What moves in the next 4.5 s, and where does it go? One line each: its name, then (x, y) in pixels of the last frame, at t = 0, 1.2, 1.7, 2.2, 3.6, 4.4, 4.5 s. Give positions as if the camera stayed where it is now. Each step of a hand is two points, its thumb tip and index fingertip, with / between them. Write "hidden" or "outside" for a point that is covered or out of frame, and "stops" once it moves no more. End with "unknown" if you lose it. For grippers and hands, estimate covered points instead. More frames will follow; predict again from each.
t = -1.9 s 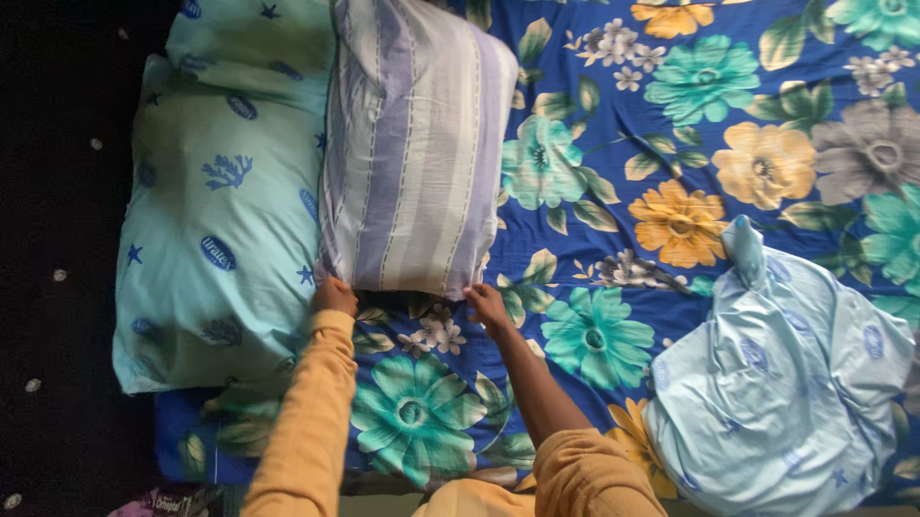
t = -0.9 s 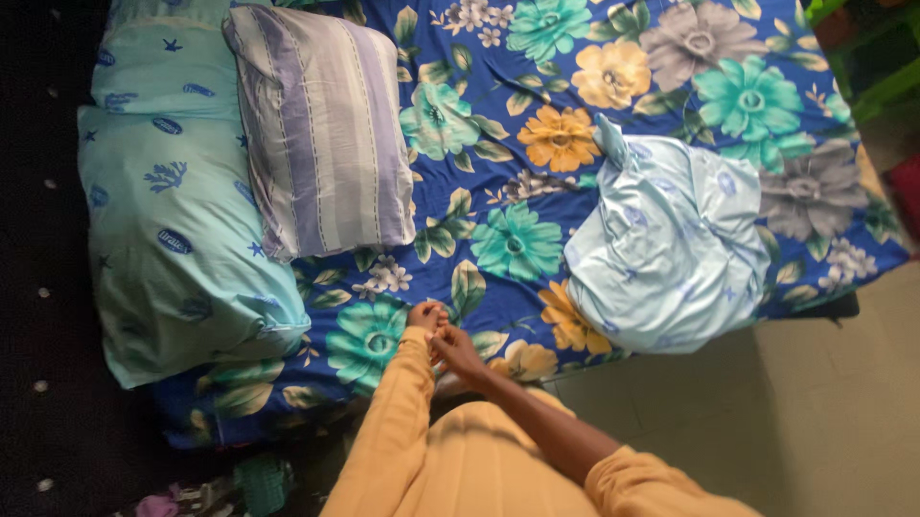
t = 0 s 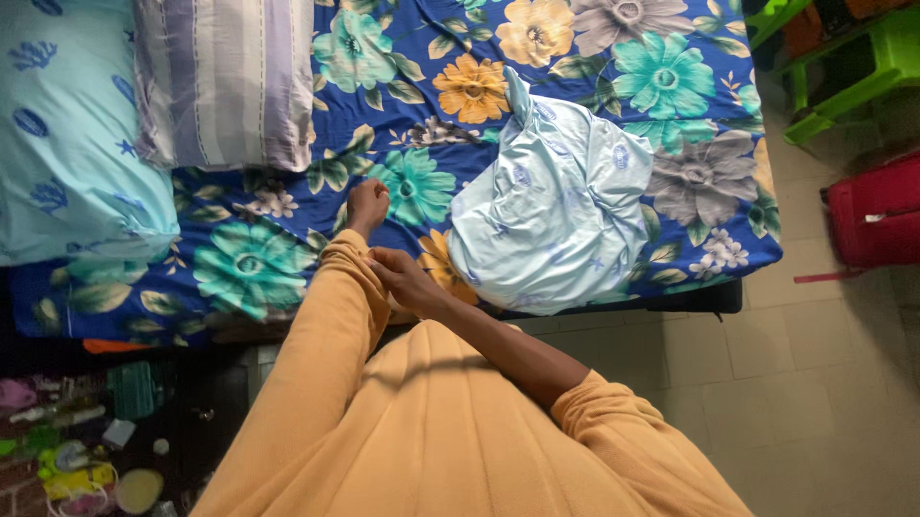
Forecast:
light blue patterned bedsheet: (553, 204) (550, 207) (553, 203) (538, 198) (526, 195) (512, 194) (512, 194)
left hand: (384, 194)/(386, 194) (484, 252)/(474, 251) (473, 278)/(468, 279) (490, 282)/(485, 245) (495, 241)/(494, 226) (510, 250)/(507, 270) (506, 249)/(508, 268)
right hand: (368, 258)/(359, 269) (559, 285)/(579, 304) (534, 277)/(530, 281) (461, 263)/(452, 259) (524, 223)/(514, 224) (509, 255)/(504, 267) (504, 269)/(497, 276)

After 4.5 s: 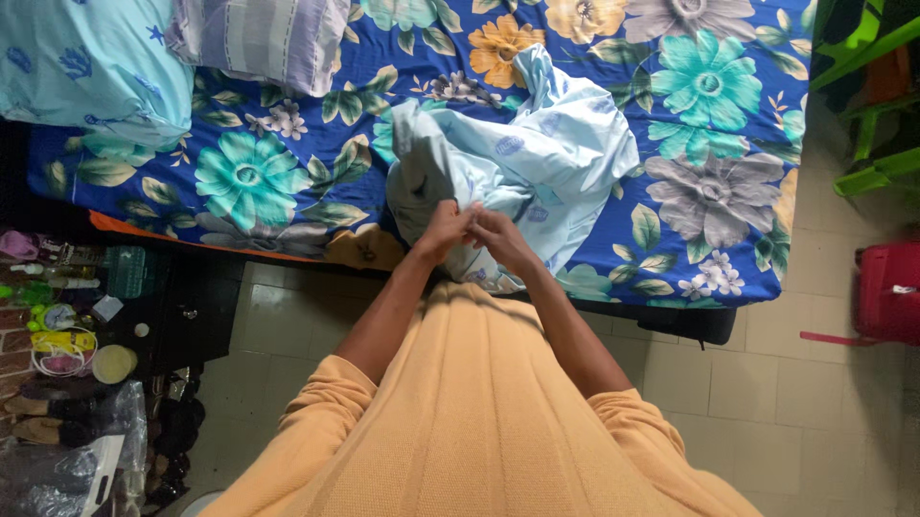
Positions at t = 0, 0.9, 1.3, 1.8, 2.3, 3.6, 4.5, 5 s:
light blue patterned bedsheet: (510, 161) (490, 161) (489, 167) (489, 163) (499, 157) (475, 171) stops
left hand: (476, 203)/(474, 223) (337, 98)/(326, 93) (469, 253)/(460, 229) (447, 249)/(448, 230) (434, 144)/(449, 145) (426, 149)/(443, 162) (441, 173)/(453, 169) (477, 235)/(477, 242)
right hand: (469, 222)/(462, 229) (521, 252)/(558, 265) (504, 234)/(504, 234) (561, 184)/(562, 176) (598, 178)/(589, 161) (533, 196)/(526, 200) (502, 200)/(510, 188) (567, 158)/(558, 162)

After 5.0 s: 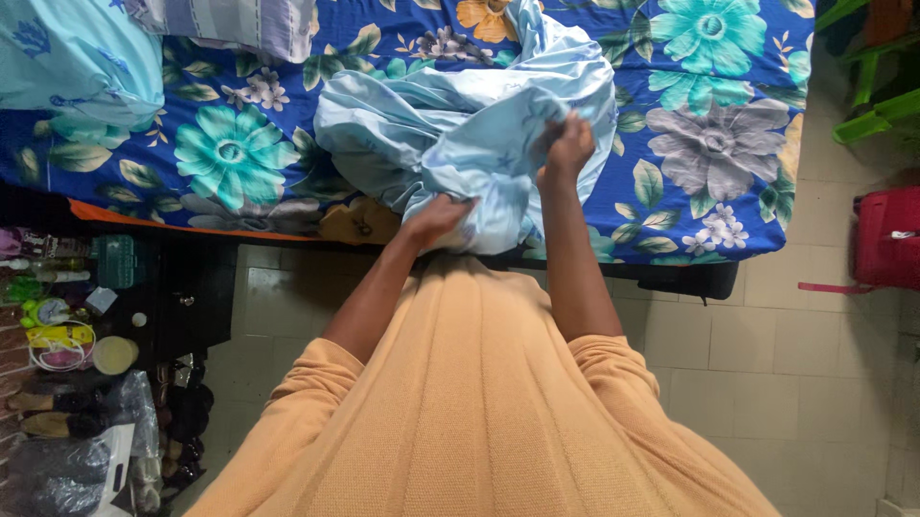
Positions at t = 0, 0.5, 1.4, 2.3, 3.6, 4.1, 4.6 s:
light blue patterned bedsheet: (474, 132) (472, 136) (476, 129) (471, 123) (458, 103) (474, 130) (437, 104)
left hand: (478, 200)/(477, 209) (444, 170)/(448, 173) (467, 209)/(445, 193) (392, 106)/(402, 98) (302, 114)/(324, 105) (353, 147)/(375, 137) (286, 110)/(277, 70)
right hand: (569, 113)/(559, 119) (523, 144)/(533, 138) (559, 111)/(553, 108) (487, 140)/(508, 126) (604, 127)/(585, 114) (516, 186)/(512, 203) (553, 75)/(548, 81)

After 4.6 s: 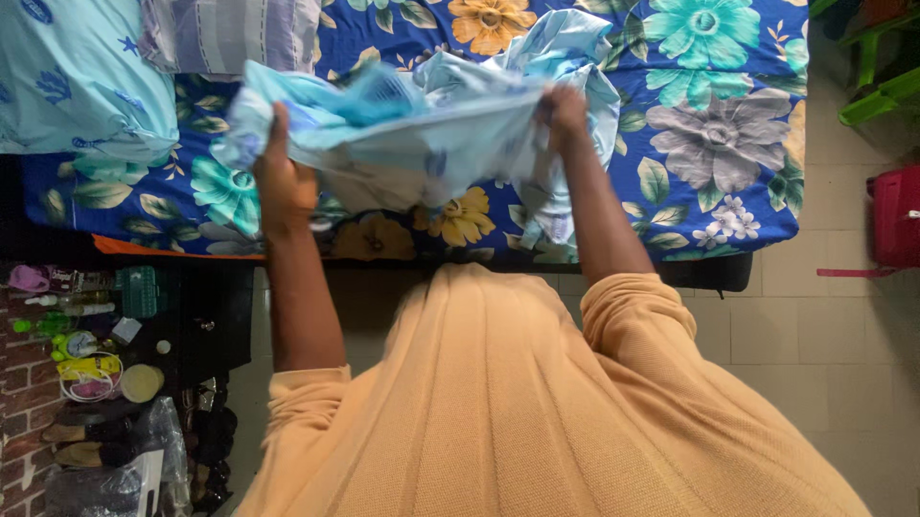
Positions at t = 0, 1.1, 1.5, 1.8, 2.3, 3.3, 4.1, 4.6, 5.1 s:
light blue patterned bedsheet: (438, 122) (468, 100) (430, 73) (415, 121) (416, 75) (422, 116) (410, 110) (382, 117) (367, 124)
left hand: (296, 140)/(286, 104) (323, 45)/(346, 38) (327, 138)/(345, 124) (359, 249)/(362, 252) (323, 126)/(336, 117) (418, 282)/(424, 276) (421, 217)/(429, 208) (377, 236)/(384, 211) (422, 253)/(413, 245)
right hand: (548, 85)/(545, 91) (619, 57)/(619, 65) (590, 169)/(583, 164) (553, 252)/(542, 255) (563, 146)/(551, 140) (501, 197)/(494, 207) (437, 235)/(427, 249) (421, 210)/(427, 213) (395, 281)/(418, 275)

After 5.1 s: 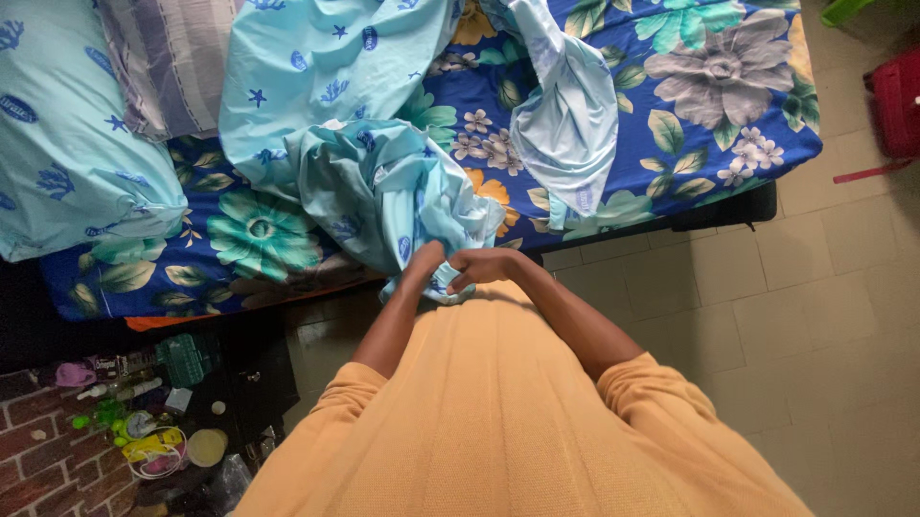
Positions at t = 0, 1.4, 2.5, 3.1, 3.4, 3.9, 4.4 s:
light blue patterned bedsheet: (377, 144) (403, 115) (486, 104) (447, 127) (447, 134) (467, 136) (491, 128)
left hand: (457, 258)/(446, 252) (530, 208)/(522, 198) (701, 193)/(718, 191) (638, 176)/(629, 162) (495, 180)/(485, 188) (628, 163)/(629, 158) (515, 181)/(517, 176)
right hand: (447, 294)/(466, 281) (536, 213)/(533, 219) outside (585, 156)/(582, 167) (598, 153)/(594, 165) (618, 107)/(599, 128) (773, 45)/(744, 35)

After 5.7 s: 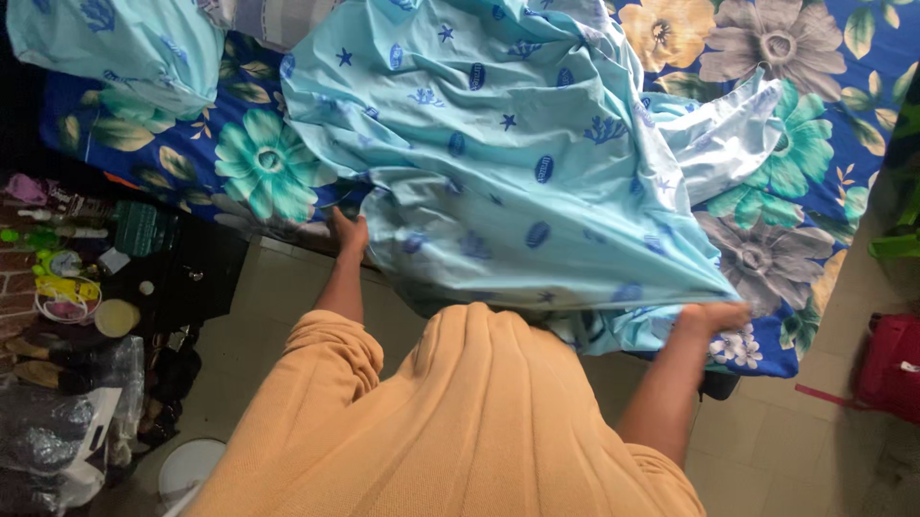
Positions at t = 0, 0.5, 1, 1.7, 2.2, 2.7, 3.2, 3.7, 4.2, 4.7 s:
light blue patterned bedsheet: (496, 158) (503, 155) (498, 163) (522, 177) (552, 192) (656, 270) (692, 267) (587, 200) (603, 201) (668, 262)
left hand: (365, 207)/(329, 197) (439, 190)/(439, 187) (295, 257)/(289, 259) (545, 280)/(547, 277) (625, 331)/(620, 313) (665, 355)/(640, 308) (646, 276)/(646, 258) (687, 340)/(675, 314) (724, 360)/(719, 356) (827, 441)/(820, 433)
right hand: (747, 299)/(739, 288) (636, 265)/(636, 270) (608, 248)/(606, 252) (641, 304)/(644, 304) (690, 327)/(688, 327) outside outside (672, 381)/(670, 386) (777, 305)/(749, 310) (802, 329)/(795, 334)

